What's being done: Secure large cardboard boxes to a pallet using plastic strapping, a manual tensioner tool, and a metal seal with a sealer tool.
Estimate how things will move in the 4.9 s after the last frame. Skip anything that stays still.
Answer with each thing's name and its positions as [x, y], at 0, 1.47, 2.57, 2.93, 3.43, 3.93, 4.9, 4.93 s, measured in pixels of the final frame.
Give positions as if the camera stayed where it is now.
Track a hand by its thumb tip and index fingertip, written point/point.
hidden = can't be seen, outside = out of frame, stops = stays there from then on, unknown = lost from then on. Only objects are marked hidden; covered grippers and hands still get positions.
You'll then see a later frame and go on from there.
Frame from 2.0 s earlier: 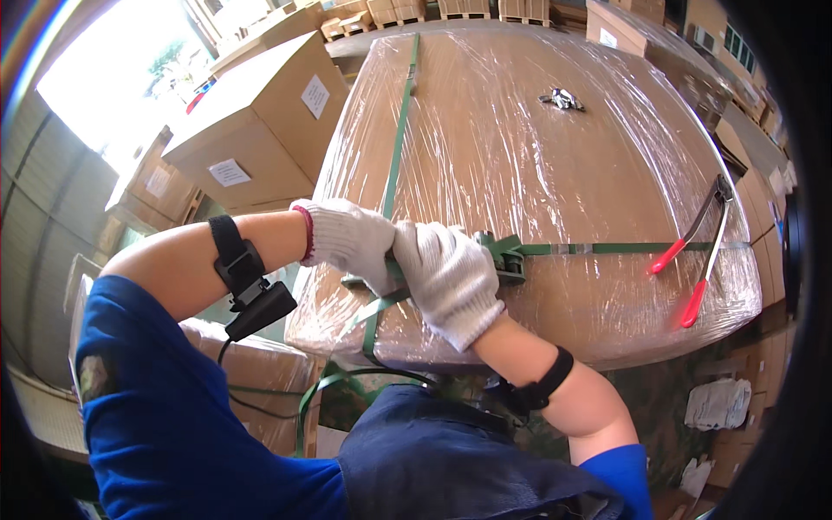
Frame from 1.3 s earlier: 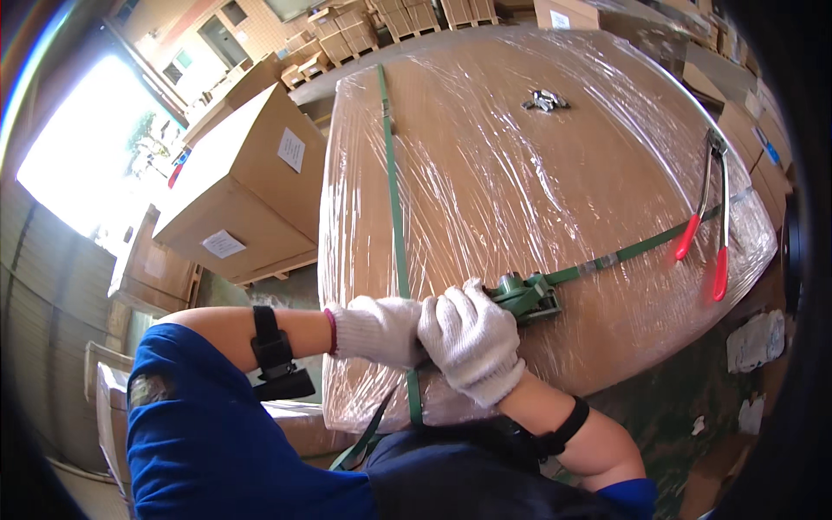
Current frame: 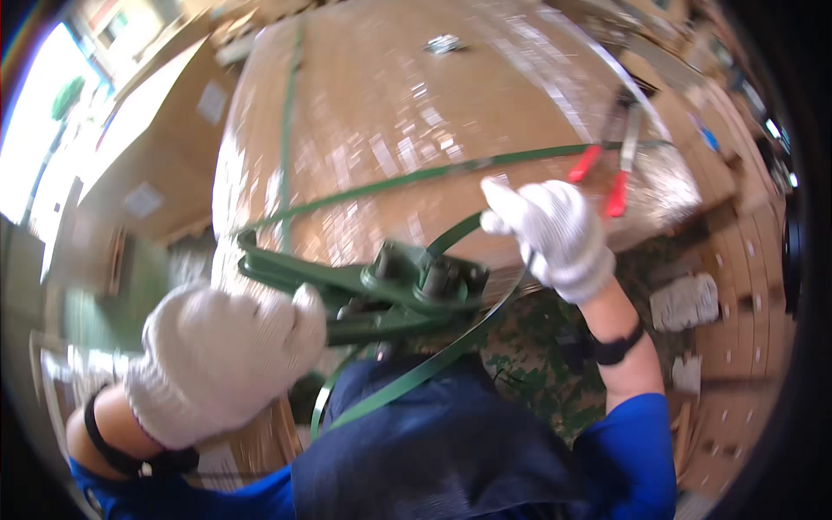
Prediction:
green strap tensioner tool: [383, 292] [427, 174] [635, 194] [591, 70] [507, 85] [602, 99] hidden hidden
loose green plastic strap: [449, 354] [575, 476] [641, 419] [672, 386] [676, 345] [701, 301] [727, 242] [725, 241]
left hand: [281, 334]/[299, 303] [443, 256]/[438, 245] [684, 253]/[670, 254] [641, 98]/[636, 112] [537, 65]/[541, 69] [660, 107]/[633, 83] [755, 251]/[750, 256] [757, 249]/[753, 255]
right hand: [523, 232]/[497, 198] [610, 471]/[604, 471] [641, 455]/[635, 463] [661, 432]/[656, 438] [685, 368]/[680, 372] [707, 302]/[703, 306] [739, 265]/[734, 266] [738, 263]/[733, 264]

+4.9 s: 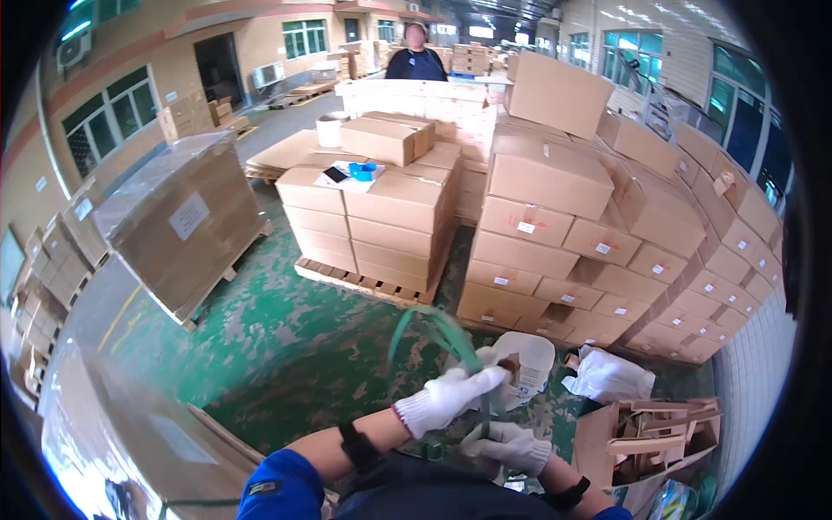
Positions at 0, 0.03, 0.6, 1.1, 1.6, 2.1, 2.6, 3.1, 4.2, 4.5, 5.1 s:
loose green plastic strap: [452, 335] [448, 332] [509, 222] [605, 322] outside [418, 353] [296, 364] [232, 397] [274, 512] [220, 465] [231, 444]
left hand: [496, 376]/[498, 364] [497, 362]/[504, 352] [481, 343]/[486, 331] [496, 384]/[497, 385] [458, 294]/[466, 289] [455, 302]/[464, 302] [221, 375]/[210, 400] [303, 376]/[306, 398] [321, 469]/[326, 495] [296, 470]/[286, 482] [233, 477]/[237, 485]
right hand: [470, 444]/[465, 444] [465, 443]/[460, 444] [483, 314]/[512, 302] [536, 398]/[540, 396] outside [264, 477]/[270, 488] [221, 440]/[199, 459] [141, 381]/[143, 390] [197, 303]/[190, 309] [208, 293]/[203, 296] [252, 409]/[238, 425]

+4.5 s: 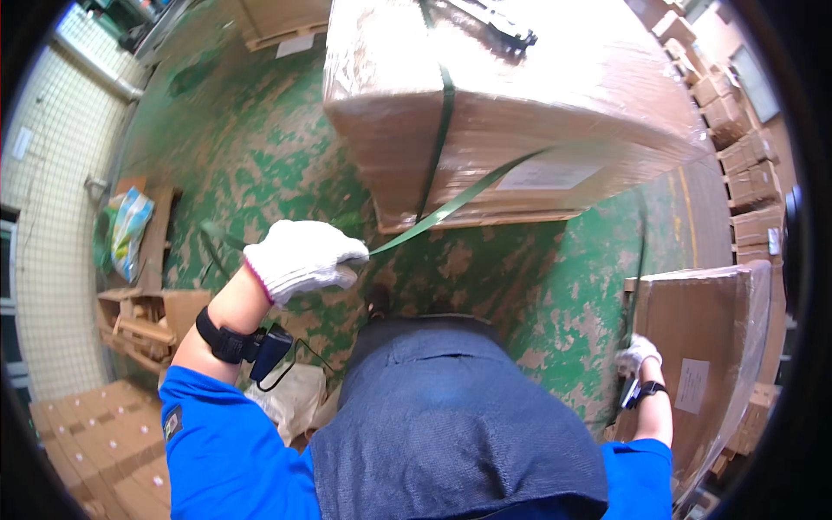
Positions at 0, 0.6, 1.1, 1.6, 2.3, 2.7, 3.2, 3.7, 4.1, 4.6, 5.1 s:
loose green plastic strap: [474, 192] [451, 243] [286, 219] [431, 299] [412, 251] [419, 252] [377, 264] [357, 253] [356, 251] [360, 253] [512, 236]
left hand: [351, 273]/[360, 247] [404, 208]/[394, 201] [143, 205]/[137, 197] [390, 299]/[395, 281] [357, 249]/[363, 225] [392, 261]/[400, 245] [374, 248]/[376, 242] [317, 213]/[316, 205] [329, 214]/[331, 208] [344, 215]/[350, 210] [405, 245]/[408, 238]
right hand: [620, 361]/[625, 350] [460, 304]/[477, 263] [508, 325]/[514, 316] [461, 310]/[458, 304] [456, 295]/[451, 294] [430, 262]/[426, 263] [418, 254]/[416, 254] [436, 237]/[437, 237] [435, 243]/[435, 245] [402, 240]/[402, 243] [526, 256]/[531, 261]

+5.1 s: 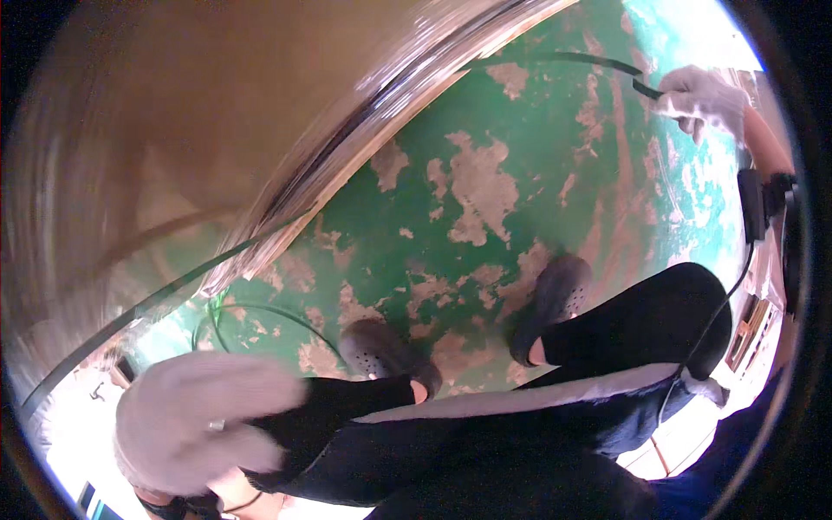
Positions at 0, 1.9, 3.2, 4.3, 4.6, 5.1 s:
loose green plastic strap: [585, 58] [662, 63] hidden hidden hidden [708, 78]
left hand: [270, 444]/[268, 381] [469, 187]/[455, 142] unknown
right hand: [662, 106]/[667, 111] [685, 128]/[685, 125] unknown

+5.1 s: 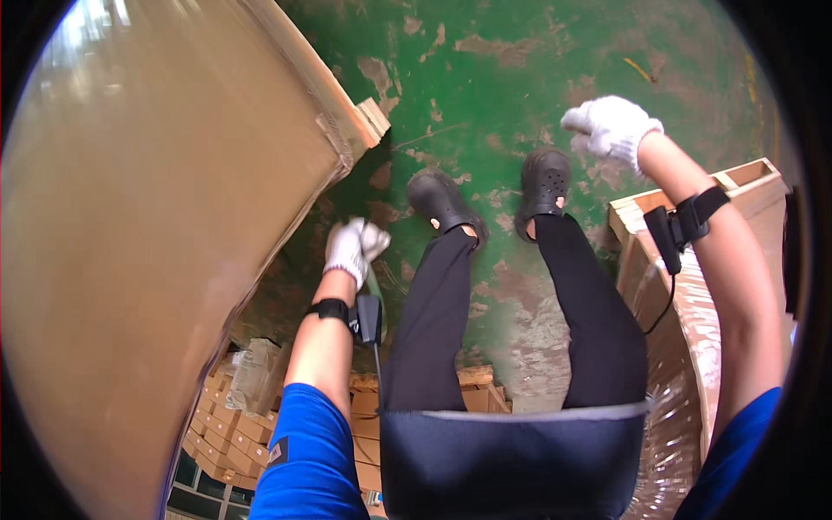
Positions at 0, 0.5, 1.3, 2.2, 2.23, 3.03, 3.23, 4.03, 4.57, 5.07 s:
loose green plastic strap: [373, 279] [405, 191] [465, 32] hidden hidden hidden hidden hidden outside outside
left hand: [358, 216]/[360, 228] [350, 179]/[342, 189] [370, 192]/[367, 191] unknown
right hand: [579, 141]/[571, 124] [387, 73]/[365, 48] [521, 65]/[521, 49] unknown

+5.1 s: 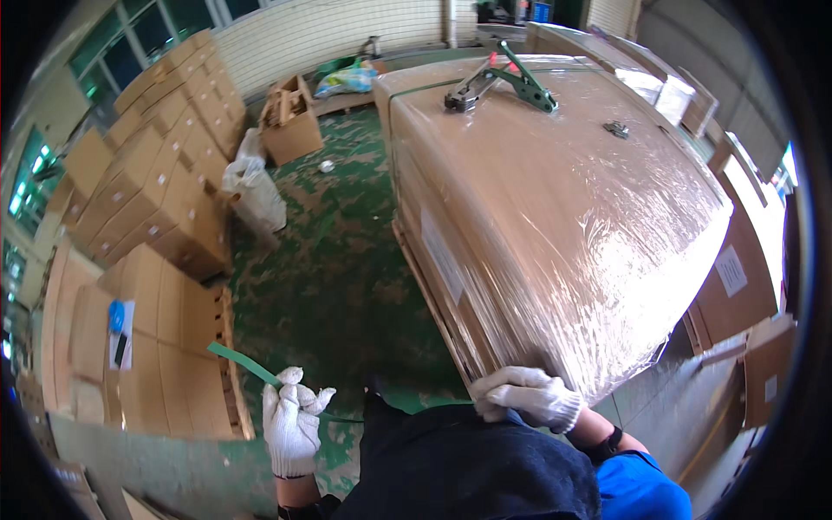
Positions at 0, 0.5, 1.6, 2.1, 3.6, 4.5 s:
green strap tensioner tool: [525, 83] [525, 83] [538, 88] [530, 96] [567, 127] [661, 448]
loose green plastic strap: [254, 368] [258, 287] hidden hidden [321, 234] [586, 291]
left hand: [285, 386]/[291, 374] [236, 250]/[248, 247] [298, 253]/[304, 259] [291, 259]/[297, 264] [329, 255]/[337, 256] [578, 349]/[585, 338]
right hand: [495, 392]/[478, 389] [534, 59]/[522, 41] [525, 70]/[525, 77] [509, 107]/[516, 104] [564, 152]/[555, 152] [646, 484]/[654, 470]

